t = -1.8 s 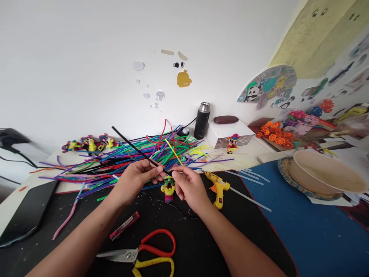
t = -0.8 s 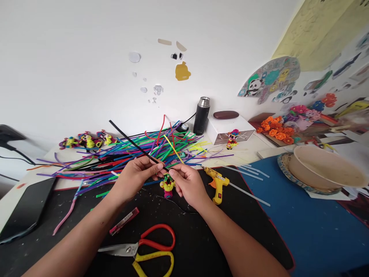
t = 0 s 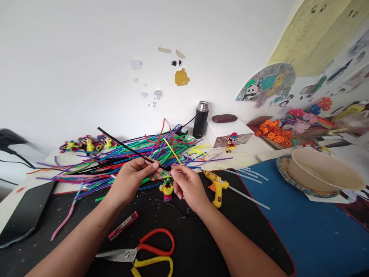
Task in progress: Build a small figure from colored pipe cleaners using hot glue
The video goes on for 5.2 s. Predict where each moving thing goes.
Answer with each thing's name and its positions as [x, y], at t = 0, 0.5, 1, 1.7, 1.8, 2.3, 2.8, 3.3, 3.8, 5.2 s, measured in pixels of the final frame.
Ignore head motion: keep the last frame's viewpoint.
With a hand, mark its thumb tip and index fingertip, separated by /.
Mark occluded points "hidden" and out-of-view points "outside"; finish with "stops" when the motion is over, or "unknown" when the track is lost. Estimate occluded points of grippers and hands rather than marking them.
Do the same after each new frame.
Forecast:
black pipe cleaner: [134, 152] [138, 154] [139, 149] [127, 142] [124, 140] [118, 141] [102, 137] [101, 137] [98, 137] [69, 139]
red and yellow scissors: [137, 254] [137, 254] [137, 254] [137, 254] [137, 254] [133, 257] [138, 253] [144, 259] [141, 250] [129, 188]
left hand: [161, 164]/[159, 168] [164, 166]/[162, 170] [165, 169]/[160, 175] [152, 160]/[150, 166] [149, 159]/[147, 165] [142, 155]/[141, 162] [130, 149]/[132, 157] [128, 147]/[131, 156] [126, 144]/[128, 154] [111, 140]/[115, 146]
right hand: [171, 170]/[170, 174] [170, 170]/[172, 175] [167, 177]/[168, 182] [165, 176]/[165, 182] [167, 182]/[168, 188] [153, 267]/[156, 240] [155, 272]/[157, 252] outside/[160, 260] outside/[150, 260] [130, 198]/[120, 194]

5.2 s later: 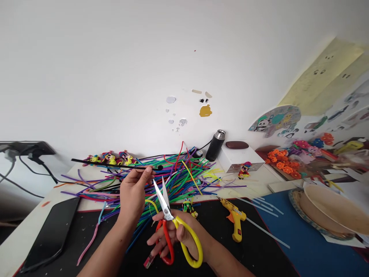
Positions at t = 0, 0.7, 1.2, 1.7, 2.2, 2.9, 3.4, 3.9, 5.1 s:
black pipe cleaner: [118, 166] [125, 169] [126, 172] [128, 175] [174, 190] [178, 194] [175, 185] [172, 180] [178, 173]
red and yellow scissors: [170, 219] [176, 214] [179, 212] [180, 212] [174, 249] [175, 249] [174, 249] outside outside
left hand: [151, 168]/[151, 172] [164, 177]/[162, 180] [166, 181]/[165, 182] [168, 183]/[167, 184] [169, 208]/[161, 215] [173, 212]/[165, 217] [169, 205]/[161, 209] [165, 196]/[163, 200] [156, 228]/[160, 225]
right hand: [178, 231]/[153, 220] [171, 205]/[163, 214] [173, 203]/[169, 213] [173, 206]/[169, 216] [168, 244]/[162, 261] [167, 248]/[165, 260] [164, 249]/[164, 264] outside [167, 256]/[162, 260]

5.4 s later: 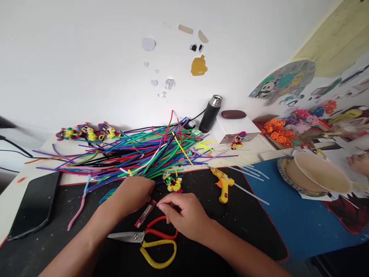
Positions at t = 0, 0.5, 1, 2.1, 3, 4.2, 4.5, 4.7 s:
small black pipe cleaner coil: [151, 192] [168, 167] [182, 160] [191, 164] [188, 163] stops
left hand: [145, 194]/[148, 197] [171, 164]/[165, 163] [183, 160]/[176, 158] [190, 165]/[184, 164] [186, 165]/[180, 163] [182, 167]/[183, 165] stops
right hand: [160, 205]/[156, 211] [176, 165]/[172, 172] [184, 160]/[179, 163] [189, 158]/[188, 167] [188, 159]/[186, 166] [187, 161]/[186, 169] stops

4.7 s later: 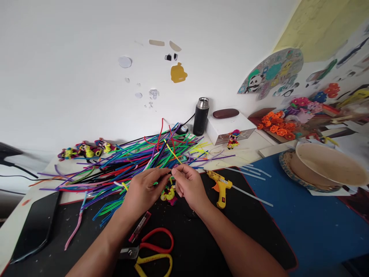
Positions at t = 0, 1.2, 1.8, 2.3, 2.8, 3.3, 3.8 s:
left hand: [169, 176]/[171, 173] [166, 179]/[170, 176] [166, 178]/[168, 176] [165, 179]/[167, 178] stops
right hand: [172, 168]/[175, 177] [166, 175]/[169, 181] stops

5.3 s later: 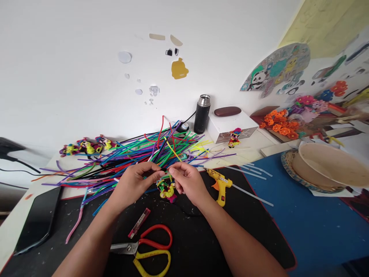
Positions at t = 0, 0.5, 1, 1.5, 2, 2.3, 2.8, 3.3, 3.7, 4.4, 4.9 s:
small black pipe cleaner coil: [166, 171] [167, 171] [168, 170] [167, 172] [166, 173] [166, 173] [166, 172] [165, 174] [166, 174] [166, 178] [168, 179]
left hand: [165, 173]/[161, 178] [163, 170]/[164, 167] [167, 172]/[164, 175] [167, 176]/[169, 171] [166, 176]/[167, 174] [166, 175]/[167, 174] [167, 174]/[163, 177] [166, 178]/[168, 170] [165, 176]/[168, 174] [166, 179]/[169, 178] [170, 182]/[174, 176]
right hand: [169, 168]/[170, 173] [169, 169]/[173, 175] [169, 168]/[171, 173] [167, 172]/[170, 177] [166, 174]/[169, 178] [166, 173]/[168, 178] [168, 170]/[169, 173] [166, 172]/[169, 176] [166, 172]/[169, 177] [166, 176]/[170, 180] [170, 178]/[174, 182]

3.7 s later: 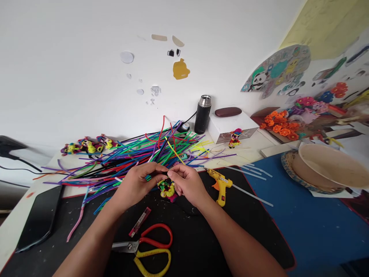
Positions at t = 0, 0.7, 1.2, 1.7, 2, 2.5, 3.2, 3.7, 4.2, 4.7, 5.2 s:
black pipe cleaner: [160, 151] [160, 151] [160, 151] [160, 151] [160, 151] [160, 151] [160, 151] [155, 162] [154, 158] [156, 168] [152, 171]
small black pipe cleaner coil: [167, 173] [167, 177] [169, 178] [187, 187] [187, 188] [186, 188] [186, 188] [186, 188] [186, 188] [186, 188] hidden
left hand: [166, 175]/[168, 174] [167, 178]/[170, 178] [171, 181]/[175, 175] [159, 171]/[163, 158] [159, 172]/[163, 159] [160, 173]/[164, 165] [150, 165]/[153, 160] [153, 157]/[153, 158] [159, 149]/[158, 152] [163, 167]/[158, 171] [163, 173]/[160, 180]
right hand: [167, 172]/[169, 176] [167, 176]/[171, 180] [171, 177]/[175, 181] [189, 185]/[190, 188] [189, 187]/[189, 188] [193, 187]/[192, 188] [188, 183]/[186, 186] [168, 222]/[173, 230] [169, 222]/[172, 227] [182, 196]/[183, 206] [174, 168]/[176, 171]

